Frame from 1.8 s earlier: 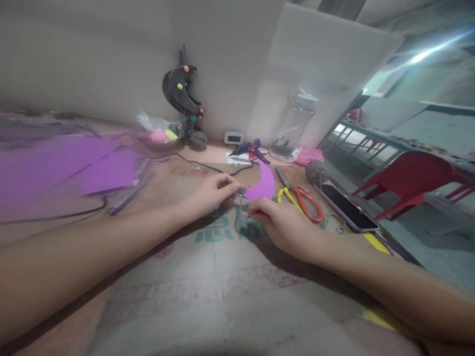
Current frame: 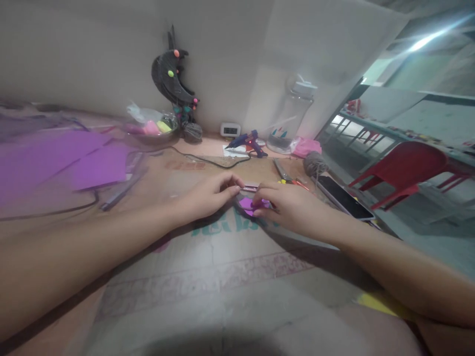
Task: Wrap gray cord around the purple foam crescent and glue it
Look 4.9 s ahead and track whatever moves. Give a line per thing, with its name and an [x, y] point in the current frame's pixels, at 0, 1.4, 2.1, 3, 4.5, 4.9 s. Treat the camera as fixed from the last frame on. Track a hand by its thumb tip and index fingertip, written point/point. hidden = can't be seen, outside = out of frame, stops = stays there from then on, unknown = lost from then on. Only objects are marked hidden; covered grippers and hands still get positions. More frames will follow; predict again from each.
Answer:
purple foam crescent: [251, 207] [257, 220] [254, 213] [257, 212] [257, 219] [254, 215]
left hand: [240, 189]/[243, 190] [243, 198]/[247, 199] [244, 196]/[247, 194] [244, 208]/[253, 201] [242, 199]/[247, 200] [241, 195]/[245, 196]
right hand: [255, 211]/[254, 209] [254, 200]/[255, 205] [254, 207]/[261, 213] [256, 206]/[260, 210] [256, 197]/[255, 205] [260, 194]/[248, 193]

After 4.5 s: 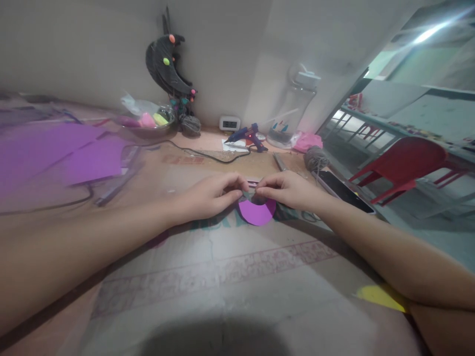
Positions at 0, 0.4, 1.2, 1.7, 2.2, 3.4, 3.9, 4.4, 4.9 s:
purple foam crescent: [258, 215] [254, 210] [250, 194] [249, 196] stops
gray cord: [250, 195] [248, 192] [246, 179] [247, 180] [245, 183] stops
left hand: [242, 194]/[247, 194] [241, 190]/[245, 191] [239, 183]/[247, 164] [238, 188]/[250, 166] [238, 183]/[247, 176] [237, 169]/[240, 173] [240, 172]/[241, 182] [240, 170]/[237, 183] [239, 170]/[238, 184]
right hand: [256, 192]/[255, 200] [260, 189]/[248, 188] [255, 188]/[256, 196] [255, 189]/[256, 196] [253, 191]/[254, 199] [251, 191]/[252, 199] stops

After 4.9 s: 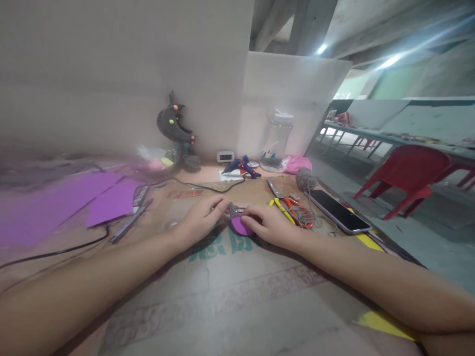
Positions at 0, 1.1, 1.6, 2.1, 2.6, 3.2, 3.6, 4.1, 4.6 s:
purple foam crescent: [240, 225] [241, 227] [247, 230] [250, 232] [251, 235] [254, 239] [256, 244] [247, 207] [249, 212]
gray cord: [235, 212] [234, 215] [242, 209] [244, 206] [231, 217] [235, 220] [236, 222] [224, 203] [227, 205]
left hand: [229, 200]/[231, 212] [231, 207]/[225, 218] [230, 203]/[222, 215] [231, 203]/[224, 218] [234, 206]/[225, 219] [235, 211]/[227, 223] [236, 214]/[230, 227] [222, 193]/[220, 205] [223, 195]/[222, 206]
right hand: [243, 219]/[244, 224] [244, 216]/[243, 219] [254, 201]/[252, 202] [258, 198]/[255, 198] [242, 215]/[236, 198] [238, 223]/[239, 222] [240, 218]/[239, 221] [246, 217]/[241, 211] [241, 227]/[245, 234]

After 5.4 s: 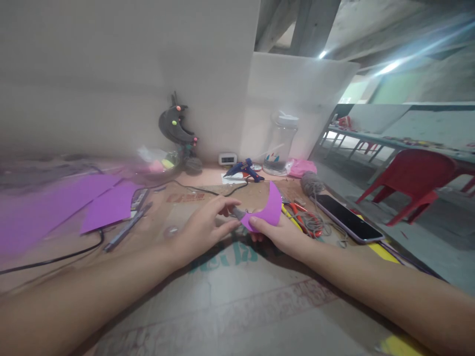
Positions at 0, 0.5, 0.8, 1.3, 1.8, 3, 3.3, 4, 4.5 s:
purple foam crescent: [269, 214] [268, 212] [271, 208] [268, 217] [253, 202] [248, 253] stops
gray cord: [239, 214] [240, 215] [240, 212] [237, 219] [229, 205] [236, 232] stops
small thread snips: [246, 217] [246, 217] [246, 217] [246, 217] hidden [245, 234] stops
left hand: [237, 221]/[240, 204] [239, 222]/[243, 210] [235, 215]/[239, 196] [234, 209]/[228, 222] [225, 196]/[221, 212] [235, 222]/[225, 233] stops
right hand: [246, 218]/[253, 234] [248, 216]/[254, 234] [251, 212]/[254, 229] [245, 229]/[245, 231] [250, 223]/[240, 218] [247, 238]/[243, 229] [246, 246]/[241, 232] stops

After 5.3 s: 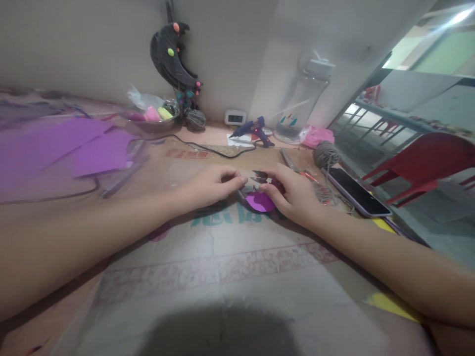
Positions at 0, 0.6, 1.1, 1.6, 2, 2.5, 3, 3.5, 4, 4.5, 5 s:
purple foam crescent: [259, 202] [258, 200] [262, 199] [262, 204] [264, 195] [268, 206] [267, 207] [267, 205] [265, 208] [265, 211] [266, 208]
gray cord: [248, 188] [248, 188] [243, 182] [243, 186] [239, 177] [246, 186] [246, 188] [248, 185] [248, 189] [247, 186] [245, 187]
small thread snips: [263, 177] [261, 176] [284, 153] [255, 168] stops
left hand: [248, 179]/[235, 193] [248, 180]/[237, 193] [245, 171]/[235, 186] [247, 175]/[236, 189] [242, 166]/[234, 183] [246, 174]/[236, 188] stops
right hand: [260, 185]/[258, 175] [258, 186]/[256, 174] [286, 156]/[270, 154] [266, 172]/[259, 153] [289, 153]/[271, 157] [255, 189]/[249, 177] [255, 192]/[249, 180] [264, 186]/[254, 180] [267, 202]/[252, 194] [264, 187]/[254, 184] [262, 186]/[251, 184]

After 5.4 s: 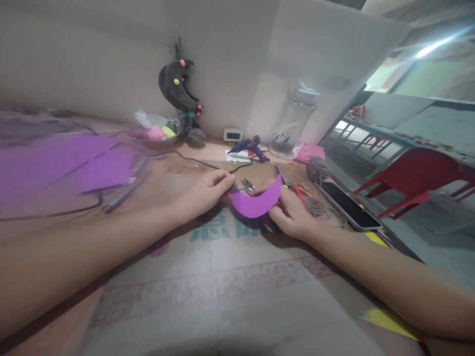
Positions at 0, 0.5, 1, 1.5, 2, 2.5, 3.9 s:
purple foam crescent: [257, 205] [264, 198] [265, 195] [264, 197] [264, 197] [263, 198] [235, 211]
gray cord: [234, 189] [234, 195] [241, 186] [240, 185] [241, 186] [239, 188] [244, 197]
left hand: [237, 178]/[232, 191] [237, 181]/[242, 170] [237, 194]/[248, 176] [237, 191]/[248, 177] [240, 187]/[247, 180] [236, 184]/[247, 181] [238, 180]/[244, 180]
right hand: [265, 204]/[253, 199] [258, 196]/[264, 209] [259, 193]/[264, 209] [258, 194]/[264, 209] [257, 195]/[262, 208] [257, 195]/[261, 209] [256, 201]/[249, 182]

